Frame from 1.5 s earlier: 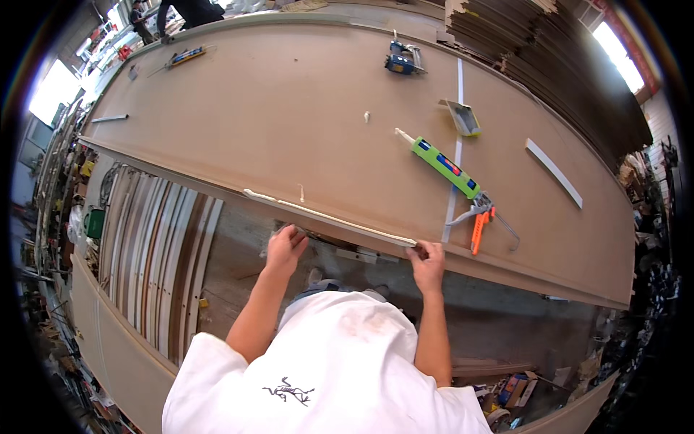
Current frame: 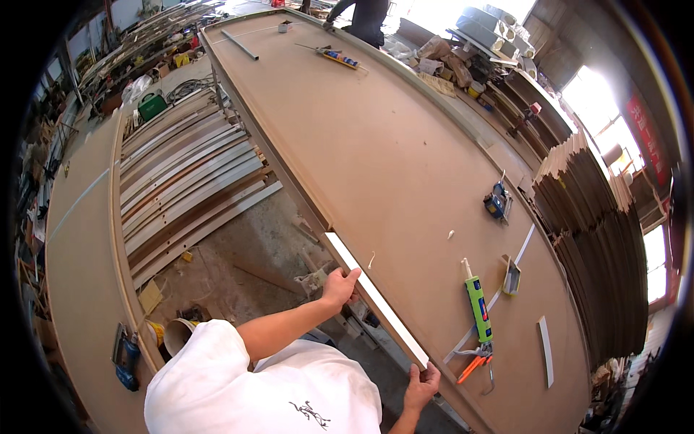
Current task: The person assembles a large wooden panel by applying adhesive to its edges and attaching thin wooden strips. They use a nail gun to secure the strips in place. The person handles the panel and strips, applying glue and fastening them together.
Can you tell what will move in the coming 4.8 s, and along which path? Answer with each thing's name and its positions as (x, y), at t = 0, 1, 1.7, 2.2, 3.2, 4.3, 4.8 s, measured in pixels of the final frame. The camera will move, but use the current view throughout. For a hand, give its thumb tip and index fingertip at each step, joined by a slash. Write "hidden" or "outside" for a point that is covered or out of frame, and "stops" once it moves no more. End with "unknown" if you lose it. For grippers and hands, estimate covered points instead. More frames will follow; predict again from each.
short white wooden strip: (377, 301) (373, 310) (352, 311) (352, 313) (361, 295) (375, 302) (375, 302)
blue nail gun with air hose: (126, 358) hidden hidden hidden hidden hidden (127, 387)
left hand: (359, 268)/(355, 278) (360, 263)/(354, 275) (345, 267)/(334, 270) (349, 273)/(340, 276) (345, 257)/(335, 263) (351, 314)/(355, 298) (157, 373)/(151, 383)
right hand: (415, 367)/(427, 364) (422, 359)/(421, 362) (412, 369)/(409, 367) (419, 372)/(413, 370) (414, 347)/(410, 347) outside/(373, 432) (391, 372)/(397, 368)

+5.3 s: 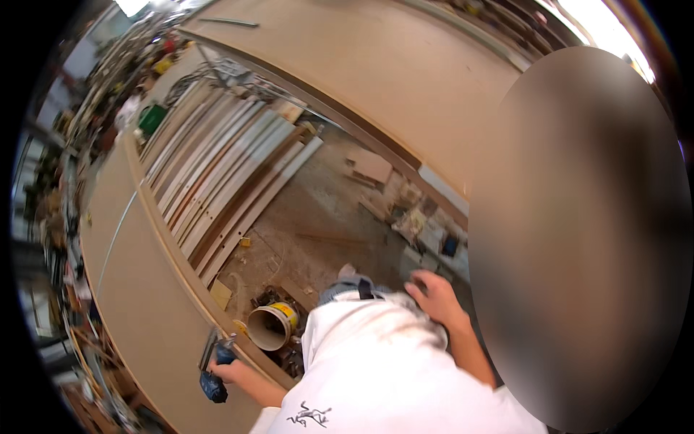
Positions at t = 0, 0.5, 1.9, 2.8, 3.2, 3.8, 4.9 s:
blue nail gun with air hose: (216, 369) (373, 214) (488, 288) (476, 275) (463, 265) (445, 245) (424, 234)
left hand: (207, 352)/(207, 352) (357, 244)/(355, 224) (490, 221)/(487, 215) (429, 137)/(423, 141) (433, 146)/(426, 151) (438, 148)/(429, 154) (450, 166)/(439, 170)
right hand: (409, 290)/(414, 277) (349, 231)/(355, 218) (487, 291)/(479, 285) (482, 286)/(473, 281) (472, 277)/(463, 273) (458, 258)/(449, 254) (432, 234)/(423, 234)

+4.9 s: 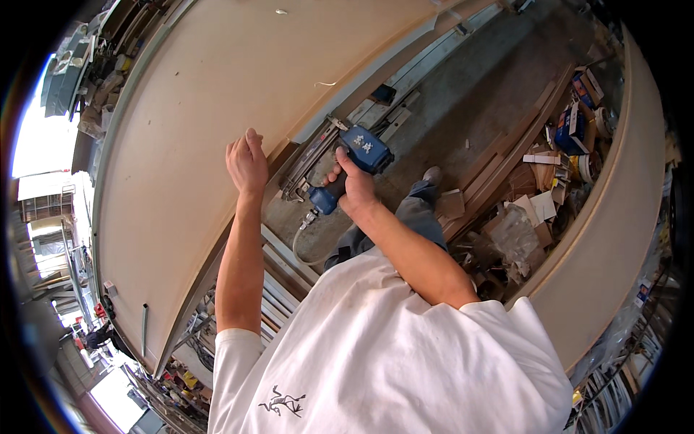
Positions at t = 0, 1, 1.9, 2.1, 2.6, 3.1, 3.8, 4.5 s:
blue nail gun with air hose: (337, 165) (345, 164) (350, 165) (373, 154) (476, 96) (325, 37) (345, 43) (345, 43)
left hand: (250, 131)/(259, 139) (274, 108)/(280, 119) (279, 105)/(283, 117) (264, 110)/(270, 119) (462, 134)/(463, 100) (344, 60)/(319, 53) outside unknown
right hand: (339, 149)/(339, 158) (346, 150)/(347, 160) (349, 151)/(351, 161) (378, 138)/(376, 144) (488, 97)/(470, 97) (531, 98)/(524, 96) (547, 69)/(549, 72) (543, 38)/(535, 34)

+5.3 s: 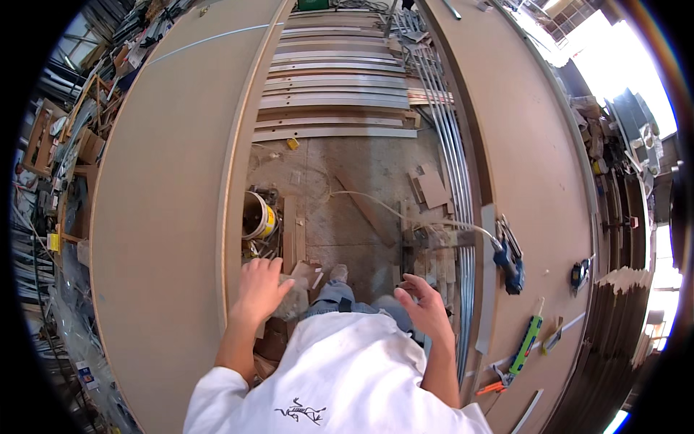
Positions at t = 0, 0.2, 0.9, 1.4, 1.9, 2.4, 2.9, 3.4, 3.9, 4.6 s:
long white wooden strip with a hole: (325, 132) (325, 132) (325, 132) (325, 132) (306, 136) (334, 113) (341, 118) (318, 113) (414, 107) (510, 254)
left hand: (291, 283)/(279, 262) (286, 247)/(273, 233) (320, 166)/(311, 164) (319, 154)/(309, 147) (321, 147)/(314, 147) (310, 164)/(307, 171) (292, 162)/(294, 171) (296, 157)/(299, 166) (277, 159)/(295, 161) (373, 132)/(385, 157)
right hand: (401, 291)/(406, 278) (371, 253)/(378, 240) (376, 138)/(383, 141) (365, 157)/(366, 145) (357, 157)/(354, 152) (319, 122)/(317, 116) (328, 132)/(325, 126) (299, 136)/(295, 125) (465, 105)/(459, 93) (561, 396)/(591, 362)

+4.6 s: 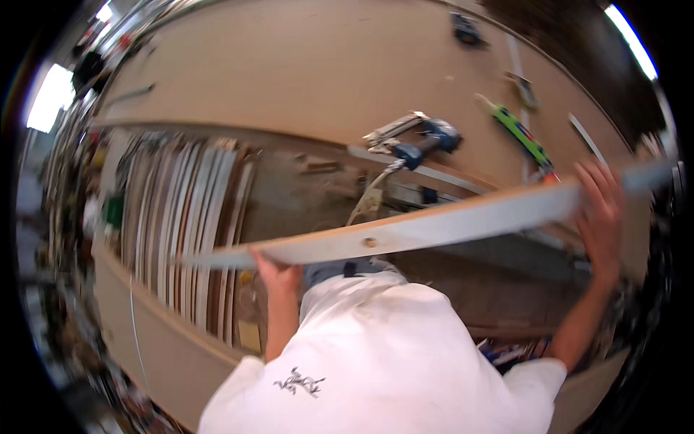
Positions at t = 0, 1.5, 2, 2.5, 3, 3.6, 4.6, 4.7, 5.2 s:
long white wooden strip with a hole: (396, 237) (617, 279) (623, 272) (612, 272) (626, 271) (628, 281) (617, 283) (616, 283) (603, 291)
left hand: (249, 247)/(276, 238) (534, 155)/(528, 149) (580, 251)/(577, 251) (598, 259)/(593, 261) (590, 259)/(584, 263) (566, 264)/(555, 266) (536, 275)/(527, 270) (532, 276)/(523, 272) (506, 267)/(498, 263)
right hand: (586, 211)/(581, 167) (618, 292)/(623, 285) (624, 296)/(627, 289) (627, 298)/(628, 292) (622, 302)/(624, 298) (625, 288)/(620, 289) stops

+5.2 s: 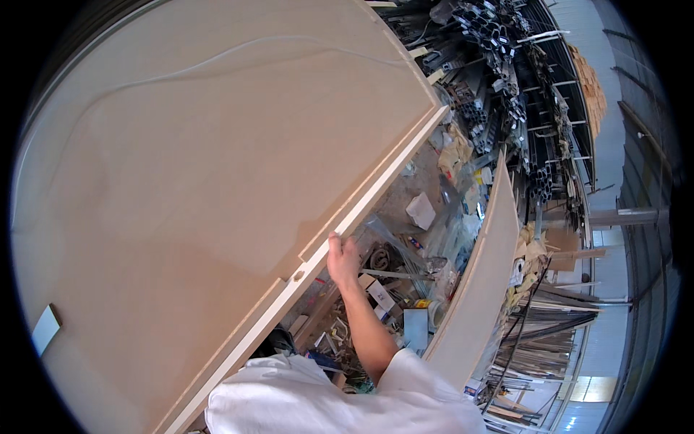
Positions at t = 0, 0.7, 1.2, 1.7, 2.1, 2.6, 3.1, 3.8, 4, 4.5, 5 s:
long white wooden strip with a hole: (285, 295) (222, 387) (175, 422) outside stops
left hand: (156, 426)/(151, 431) (148, 420)/(154, 419) (163, 402)/(160, 389) outside outside unknown
right hand: (333, 234)/(334, 241) (335, 210)/(335, 201) (154, 347)/(148, 317) unknown

